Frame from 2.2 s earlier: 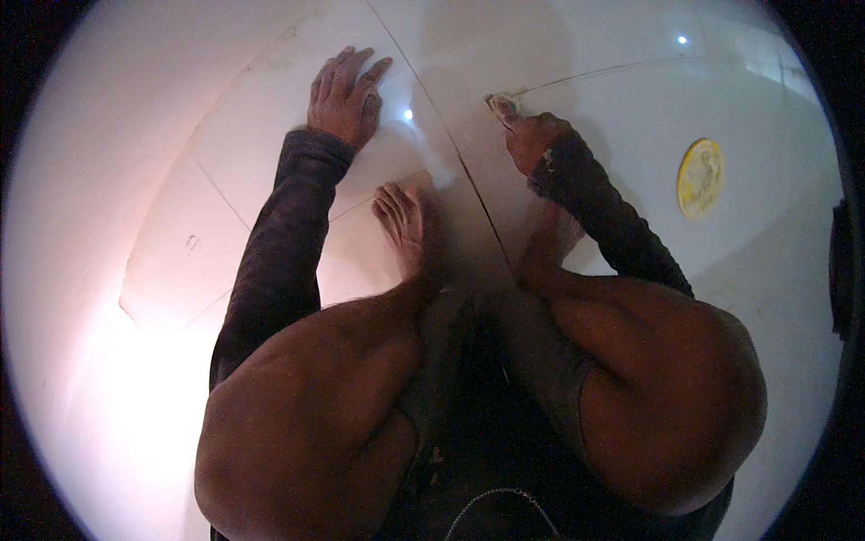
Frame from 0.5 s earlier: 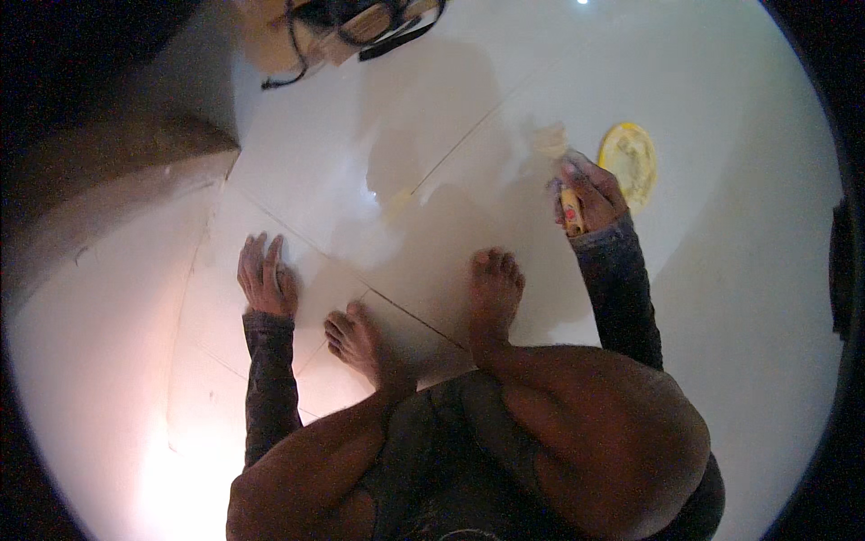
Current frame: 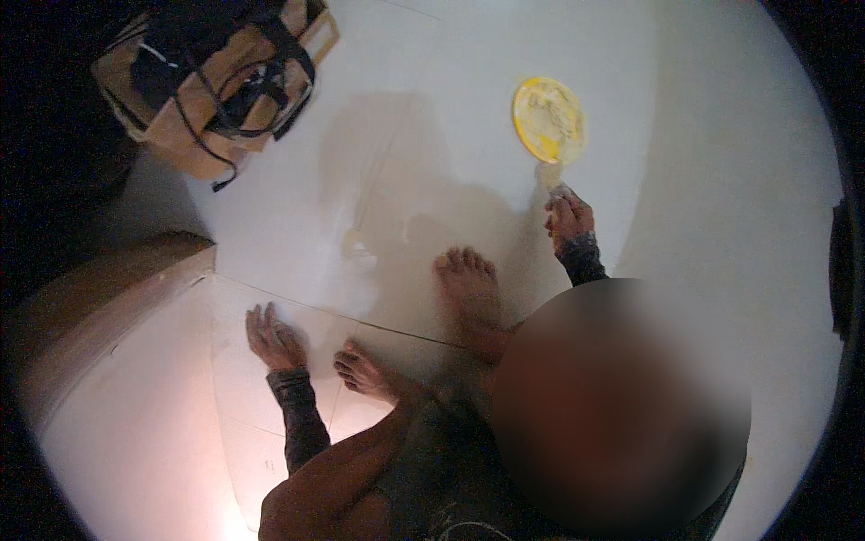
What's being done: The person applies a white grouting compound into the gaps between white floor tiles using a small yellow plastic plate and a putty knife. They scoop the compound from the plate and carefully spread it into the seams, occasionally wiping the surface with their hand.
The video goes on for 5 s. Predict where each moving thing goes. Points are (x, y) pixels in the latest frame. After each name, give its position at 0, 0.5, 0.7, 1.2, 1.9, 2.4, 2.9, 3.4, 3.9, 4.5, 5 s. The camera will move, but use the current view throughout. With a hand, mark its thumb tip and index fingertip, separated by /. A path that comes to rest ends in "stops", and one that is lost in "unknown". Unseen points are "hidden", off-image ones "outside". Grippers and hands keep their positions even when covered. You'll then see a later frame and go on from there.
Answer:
small putty knife: (554, 187) (552, 169) (521, 131) (464, 53) (450, 35) (439, 41) (453, 69) (476, 28) (460, 30) (461, 46) (465, 29)
right hand: (557, 197)/(549, 192) (547, 180)/(545, 167) (520, 143)/(515, 132) (471, 62)/(466, 46) (466, 50)/(462, 42) (465, 42)/(459, 37) (468, 61)/(472, 60) (473, 34)/(482, 41) (461, 50)/(471, 48) (471, 64)/(480, 55) (472, 37)/(473, 24)

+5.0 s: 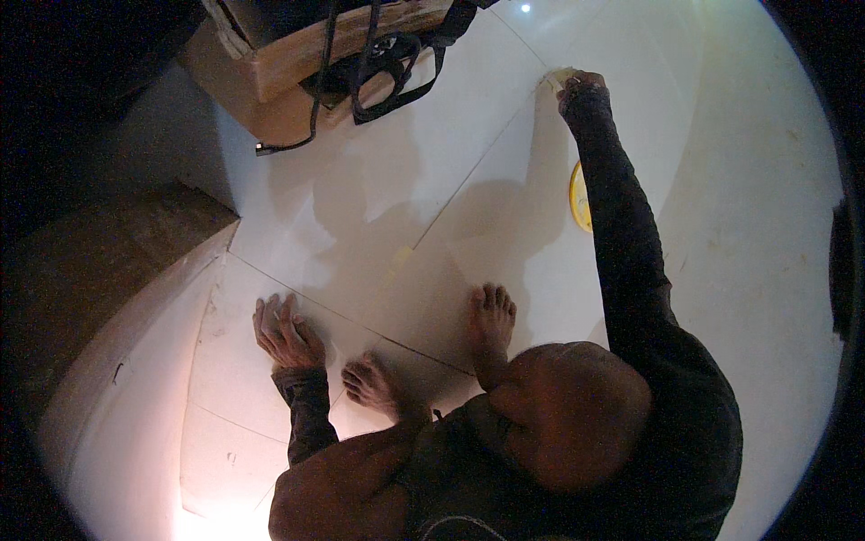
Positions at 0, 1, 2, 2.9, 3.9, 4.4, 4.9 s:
small putty knife: (557, 80) (555, 88) (516, 127) (449, 218) (625, 191) (655, 203) (612, 202)
left hand: (295, 317)/(288, 297) (299, 317)/(285, 299) (296, 317)/(284, 297) (287, 321)/(272, 305) (280, 311)/(261, 303) (399, 246)/(389, 229) (556, 178)/(578, 164)
right hand: (561, 90)/(566, 79) (550, 101)/(555, 100) (507, 154)/(516, 148) (456, 222)/(453, 228) (629, 196)/(620, 196) (645, 224)/(649, 215) (618, 210)/(608, 211)

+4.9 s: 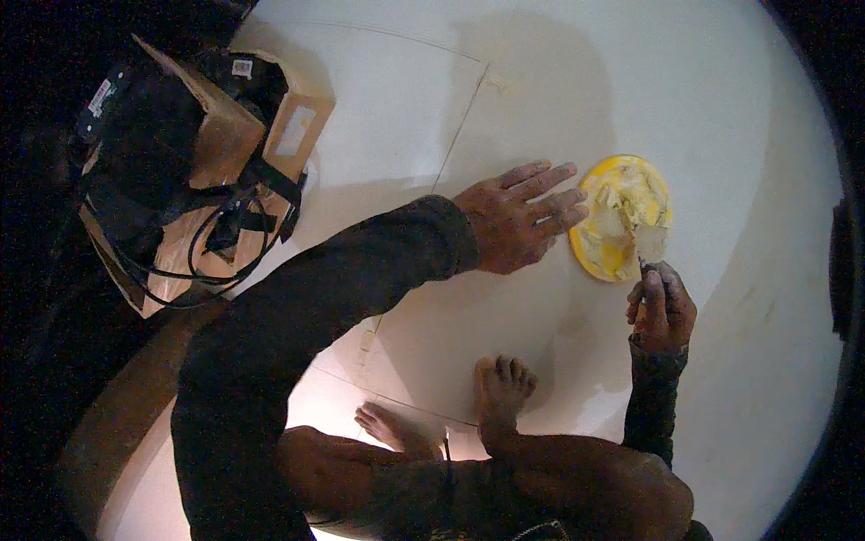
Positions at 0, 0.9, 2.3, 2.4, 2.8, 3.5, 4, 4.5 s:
small putty knife: (649, 257) (724, 264) (634, 244) (618, 206) (517, 87) (651, 273) (607, 264) (671, 261)
left hand: (546, 237)/(581, 209) (470, 222)/(505, 184) (404, 128)/(388, 77) (421, 187)/(417, 133) (383, 215)/(373, 170) (577, 238)/(538, 184) (577, 206)/(545, 153) (579, 208)/(560, 176)
right hand: (655, 274)/(643, 270) (725, 278)/(713, 276) (649, 261)/(635, 262) (629, 214)/(621, 218) (525, 78)/(544, 73) (645, 296)/(643, 289) (595, 294)/(604, 270) (673, 282)/(664, 280)

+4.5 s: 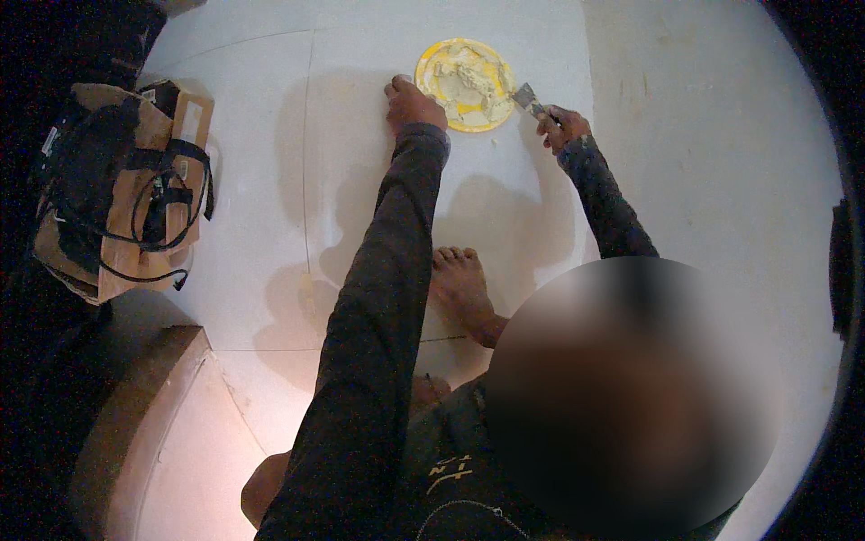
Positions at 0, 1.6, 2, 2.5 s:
small putty knife: (532, 104) (334, 174) (338, 176) (345, 201)
left hand: (428, 100)/(401, 84) (280, 408)/(266, 390) (279, 372)/(267, 358) (260, 333)/(242, 322)
right hand: (544, 117)/(538, 123) (362, 175)/(353, 168) (357, 179)/(346, 173) (370, 217)/(352, 208)

